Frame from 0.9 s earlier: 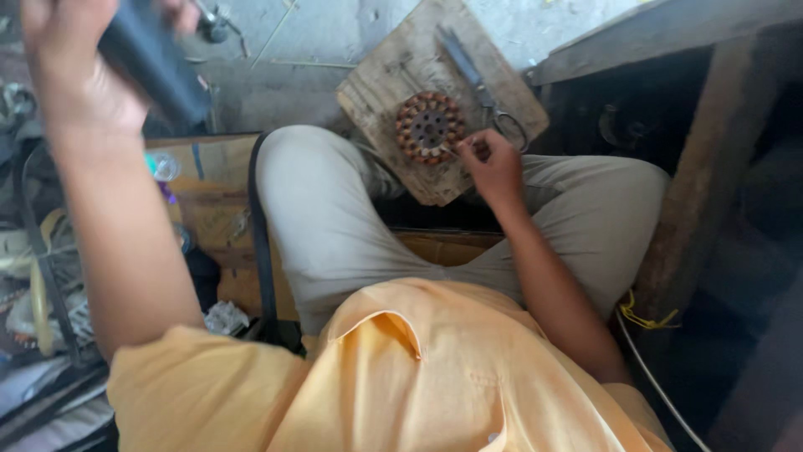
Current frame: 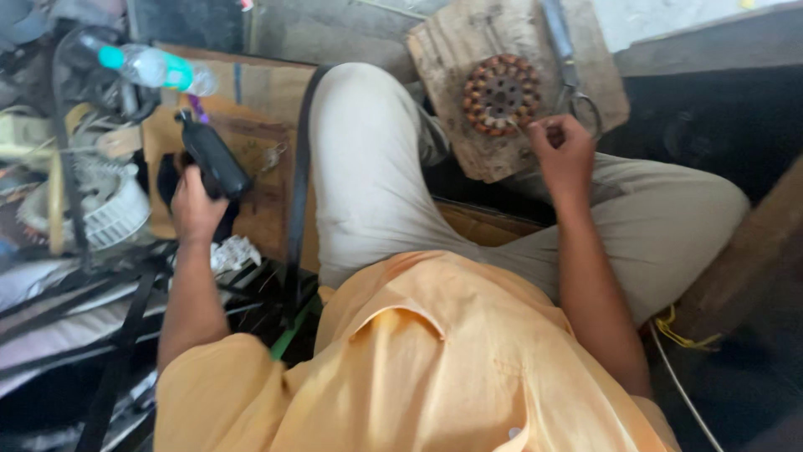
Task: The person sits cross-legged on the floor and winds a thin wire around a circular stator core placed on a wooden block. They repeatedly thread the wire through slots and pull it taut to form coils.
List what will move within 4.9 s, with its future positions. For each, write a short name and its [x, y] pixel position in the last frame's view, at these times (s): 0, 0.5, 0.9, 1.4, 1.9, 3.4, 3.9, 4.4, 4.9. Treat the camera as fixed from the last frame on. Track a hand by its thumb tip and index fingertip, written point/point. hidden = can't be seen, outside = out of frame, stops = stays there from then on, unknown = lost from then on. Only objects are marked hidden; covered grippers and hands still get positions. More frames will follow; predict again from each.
black bottle: [213, 157] [263, 186] [271, 182] stops
thin white wire: [518, 128] [524, 132] [524, 129] [526, 126] [522, 122] [388, 92] [512, 115] stops
left hand: [228, 189]/[202, 169] [264, 227]/[246, 199] [254, 203]/[240, 186] [478, 102]/[478, 85] [504, 98]/[510, 97] [231, 4]/outside [489, 96]/[479, 99] [468, 104]/[472, 99] [481, 123]/[476, 90]
right hand: [535, 125]/[539, 130] [550, 128]/[558, 128] [542, 137]/[558, 138] [528, 147]/[543, 145] [524, 143]/[541, 144] [545, 119]/[540, 125] stops

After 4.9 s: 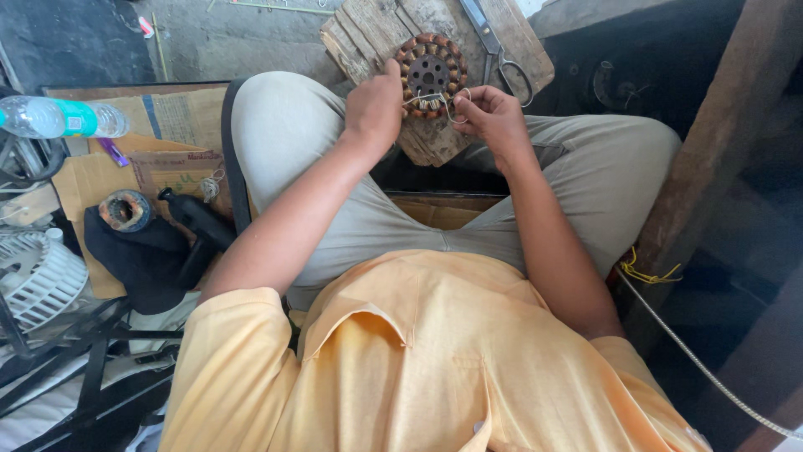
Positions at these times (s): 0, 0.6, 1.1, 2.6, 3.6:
thin white wire: [433, 97] [383, 53] [382, 54] [415, 65] [416, 68]
left hand: [406, 113]/[393, 81] [320, 10]/[307, 1] [321, 9]/[306, 9] [381, 34]/[373, 32] [379, 41]/[370, 41]
right hand: [459, 99]/[459, 100] [454, 98]/[456, 96] [439, 108]/[448, 105] [448, 105]/[453, 104] [457, 98]/[464, 97]

